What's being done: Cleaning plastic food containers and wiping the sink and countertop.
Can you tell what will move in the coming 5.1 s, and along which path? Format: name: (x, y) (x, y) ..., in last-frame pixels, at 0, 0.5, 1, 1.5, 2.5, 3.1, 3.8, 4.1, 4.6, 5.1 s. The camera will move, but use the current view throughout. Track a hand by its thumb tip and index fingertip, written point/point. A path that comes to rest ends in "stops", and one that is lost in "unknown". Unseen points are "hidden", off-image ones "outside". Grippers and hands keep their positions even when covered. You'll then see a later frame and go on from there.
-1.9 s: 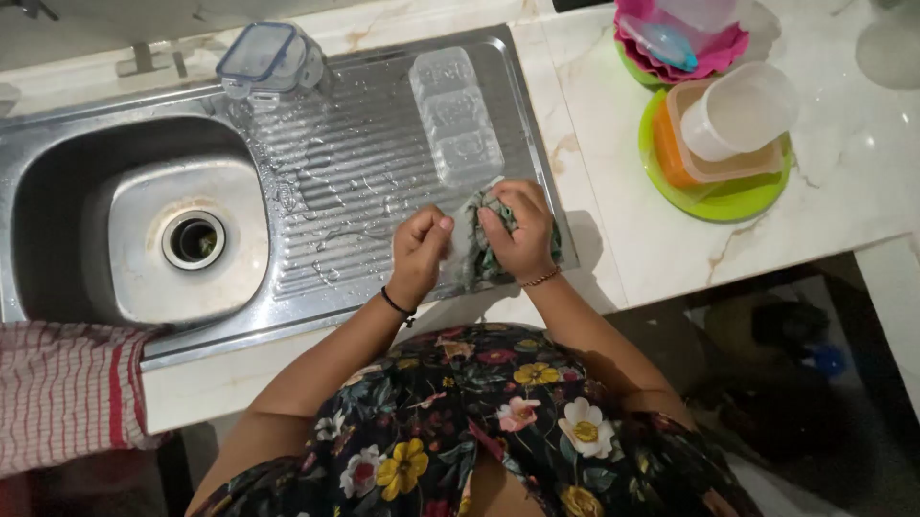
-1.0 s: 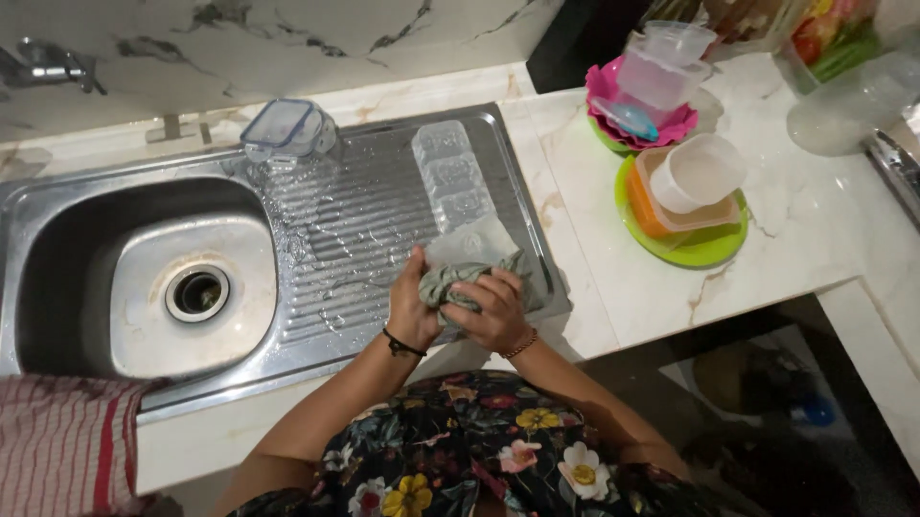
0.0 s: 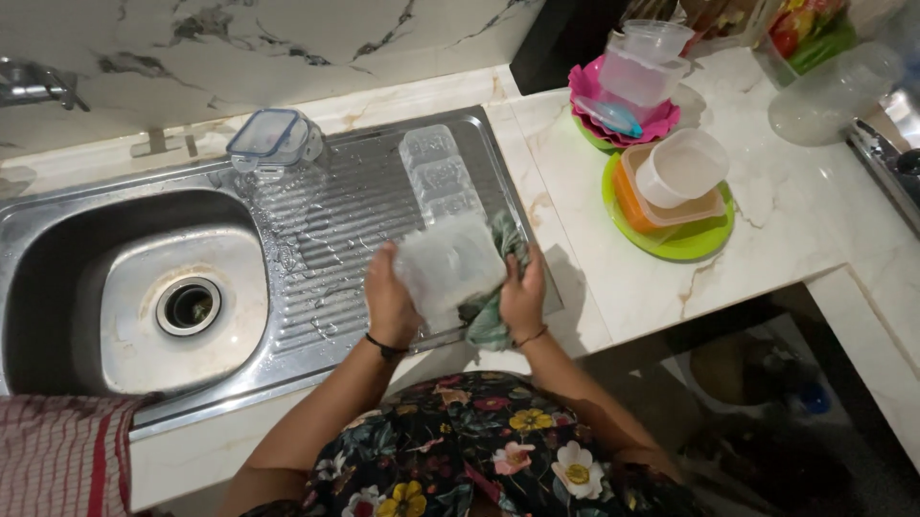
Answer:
green checked cloth: (497, 287) (481, 279) (485, 308) (467, 296) (449, 338) (481, 299) (448, 342) (448, 317) (460, 316) (507, 292)
small clear rectangular container: (450, 266) (460, 254) (458, 280) (448, 280) (416, 247) (431, 272) (437, 273) (424, 276) (416, 274) (432, 269)
left hand: (387, 245)/(399, 248) (433, 256)/(438, 272) (438, 272)/(422, 295) (435, 266)/(425, 291) (356, 241)/(369, 256) (369, 241)/(387, 247) (423, 287)/(436, 241) (412, 285)/(420, 241) (411, 287)/(410, 243) (430, 275)/(430, 231)
right hand: (509, 258)/(515, 241) (450, 280)/(459, 257) (475, 252)/(481, 248) (446, 270)/(453, 258) (456, 314)/(459, 300) (497, 230)/(480, 224) (434, 295)/(431, 281) (435, 287)/(428, 279) (424, 291)/(422, 276) (449, 327)/(442, 277)

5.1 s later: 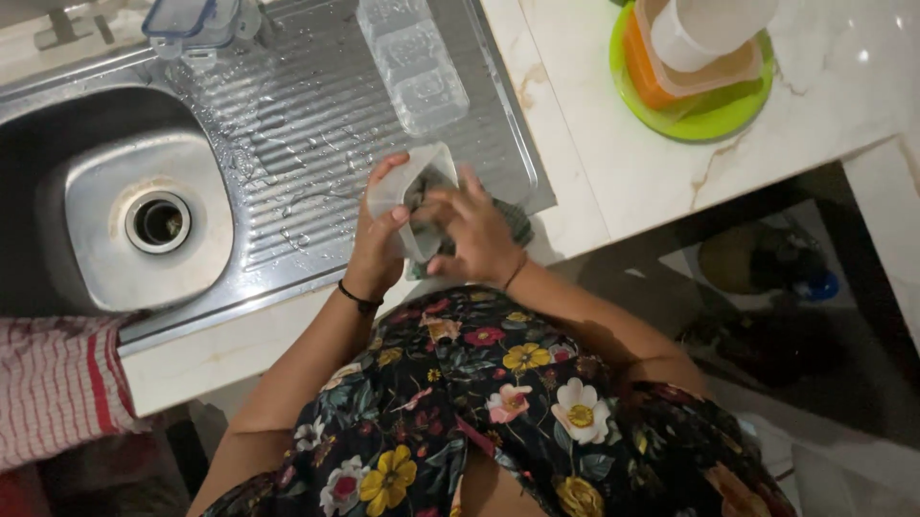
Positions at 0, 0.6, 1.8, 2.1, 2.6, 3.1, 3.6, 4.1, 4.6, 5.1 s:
green checked cloth: (496, 225) (490, 230) (479, 226) (479, 226) (479, 226) (479, 226) (479, 226) (424, 252) (437, 229) (360, 244)
small clear rectangular container: (414, 198) (421, 198) (560, 44) (554, 54) stops
long clear three-compartment container: (413, 60) (413, 60) (413, 60) (413, 60) (413, 60) (410, 62) (303, 152) (298, 150) (314, 154) (348, 128)
left hand: (401, 213)/(404, 157) (413, 207)/(401, 157) (444, 210)/(443, 189) (444, 206)/(441, 182) (496, 111)/(418, 64) (457, 106)/(385, 68) (265, 204)/(306, 174) (251, 222)/(282, 179) (306, 251)/(301, 174) (318, 208)/(335, 165)
right hand: (428, 269)/(421, 210) (513, 209)/(511, 182) (537, 85)/(555, 78) (533, 96)/(543, 48) (508, 272)/(489, 255) (518, 268)/(504, 252) (496, 276)/(458, 258) (437, 258)/(420, 215) (462, 200)/(445, 181) (369, 253)/(351, 223)

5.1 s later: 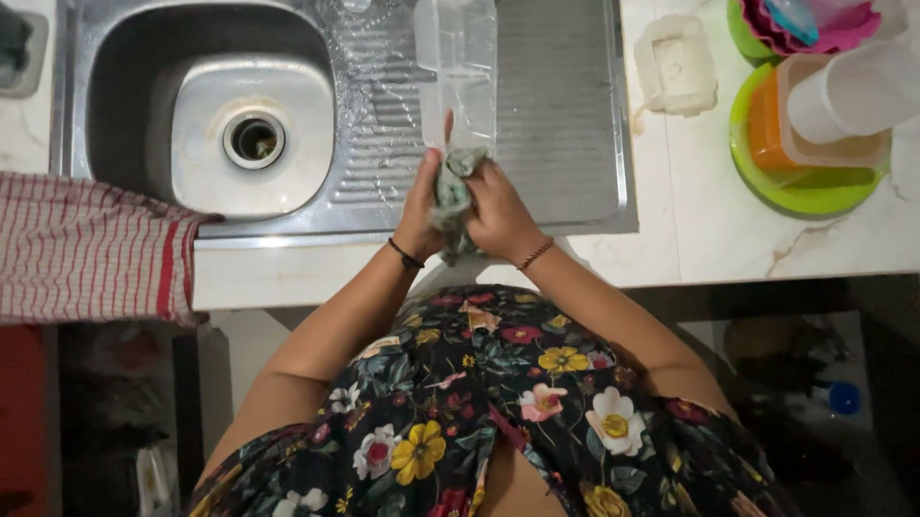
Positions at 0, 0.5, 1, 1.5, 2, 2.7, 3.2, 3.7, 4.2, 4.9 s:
green checked cloth: (457, 194) (459, 203) (457, 209) (532, 217) (515, 135) (509, 171) (538, 114) (546, 152) (527, 179) (584, 164)
long clear three-compartment container: (459, 86) (480, 92) (480, 99) (468, 115) (496, 132) (495, 149) (498, 188) (503, 180) (505, 202) (478, 151)
left hand: (428, 149)/(449, 113) (441, 151)/(469, 117) (445, 154)/(468, 125) (423, 143)/(445, 122) (449, 162)/(478, 162) (448, 169)/(478, 154) (457, 188)/(488, 174) (467, 205)/(486, 192) (440, 142)/(448, 109) (435, 110)/(442, 121)
right hand: (459, 205)/(451, 172) (463, 209)/(460, 182) (466, 201)/(460, 176) (540, 171)/(542, 159) (461, 205)/(485, 138) (481, 201)/(501, 179) (507, 172)/(537, 128) (508, 173)/(548, 114) (535, 199)/(525, 155) (622, 137)/(631, 124)

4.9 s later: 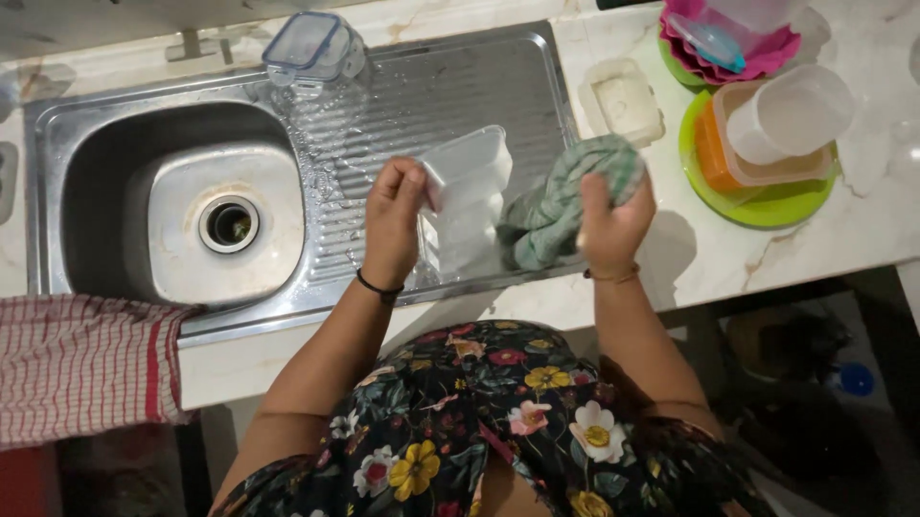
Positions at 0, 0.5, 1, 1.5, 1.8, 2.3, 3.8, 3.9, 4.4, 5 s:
green checked cloth: (565, 198) (506, 189) (481, 187) (487, 199) (494, 189) (512, 208) (508, 202) (507, 199) (514, 202) (520, 202)
long clear three-compartment container: (463, 201) (475, 202) (460, 166) (447, 178) (444, 188) (436, 188) (424, 186) (425, 183) (423, 179) (435, 190)
left hand: (418, 169)/(426, 178) (451, 196)/(457, 206) (428, 170)/(439, 173) (404, 171)/(417, 176) (401, 174)/(414, 182) (377, 168)/(387, 171) (364, 169)/(373, 172) (366, 168)/(375, 171) (372, 177)/(378, 179) (379, 179)/(384, 183)
right hand: (596, 170)/(603, 156) (507, 194)/(525, 153) (455, 249)/(457, 231) (456, 252)/(467, 215) (460, 225)/(473, 197) (533, 178)/(526, 187) (481, 228)/(481, 204) (494, 207)/(498, 181) (451, 226)/(479, 177) (470, 214)/(486, 169)

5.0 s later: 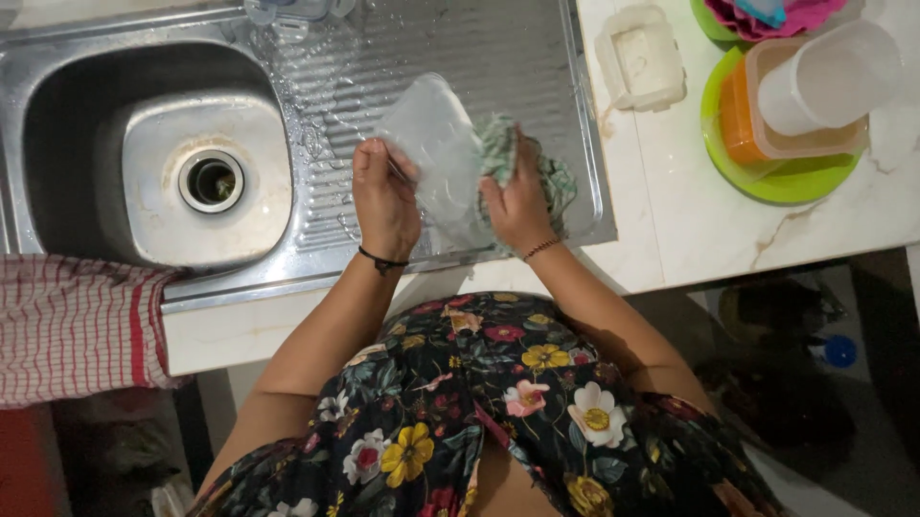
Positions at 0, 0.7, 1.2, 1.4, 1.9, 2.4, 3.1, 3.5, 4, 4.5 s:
green checked cloth: (528, 172) (523, 190) (522, 195) (511, 200) (514, 199) (503, 200) (512, 201) (525, 196) (516, 191) (499, 199)
long clear three-compartment container: (437, 158) (441, 168) (420, 154) (402, 153) (408, 149) (431, 223) (435, 155) (460, 136) (458, 148) (432, 117)
left hand: (377, 146)/(383, 150) (380, 155)/(389, 160) (347, 152)/(352, 154) (318, 149)/(329, 150) (307, 146)/(321, 130) (466, 199)/(460, 187) (395, 135)/(406, 138) (438, 156)/(448, 154) (423, 153)/(437, 155) (379, 133)/(394, 128)
right hand: (474, 184)/(492, 136) (487, 177)/(488, 155) (481, 187)/(490, 150) (475, 202)/(491, 165) (499, 190)/(506, 167) (498, 223)/(497, 203) (511, 193)/(512, 185) (446, 195)/(460, 173) (464, 190)/(475, 167) (442, 252)/(453, 174)

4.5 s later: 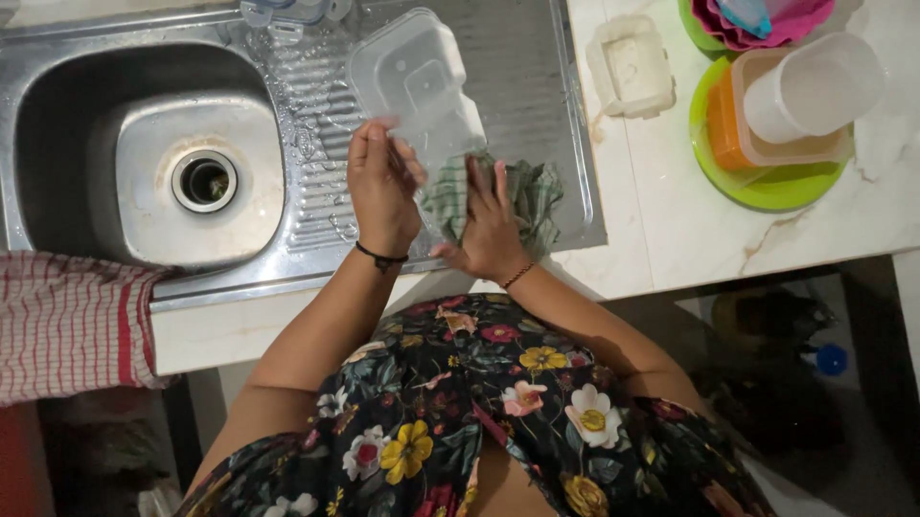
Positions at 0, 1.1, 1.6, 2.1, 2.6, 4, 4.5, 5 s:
green checked cloth: (492, 198) (517, 203) (522, 209) (501, 159) (484, 174) (511, 183) (559, 125) (559, 125)
long clear three-compartment container: (427, 115) (444, 119) (439, 178) (470, 206) (455, 202) (383, 145) (430, 169) (620, 43)
left hand: (374, 129)/(390, 124) (367, 148)/(355, 111) (405, 166)/(422, 116) (459, 201)/(484, 158) (438, 197)/(451, 132) (381, 175)/(330, 102) (373, 184)/(379, 126) (523, 241)/(508, 193)
right hand: (434, 249)/(447, 172) (495, 201)/(508, 181) (539, 163)/(547, 164) (453, 222)/(485, 148) (458, 222)/(475, 182) (481, 276)/(476, 228) (529, 265)/(515, 224) (611, 116)/(605, 109)

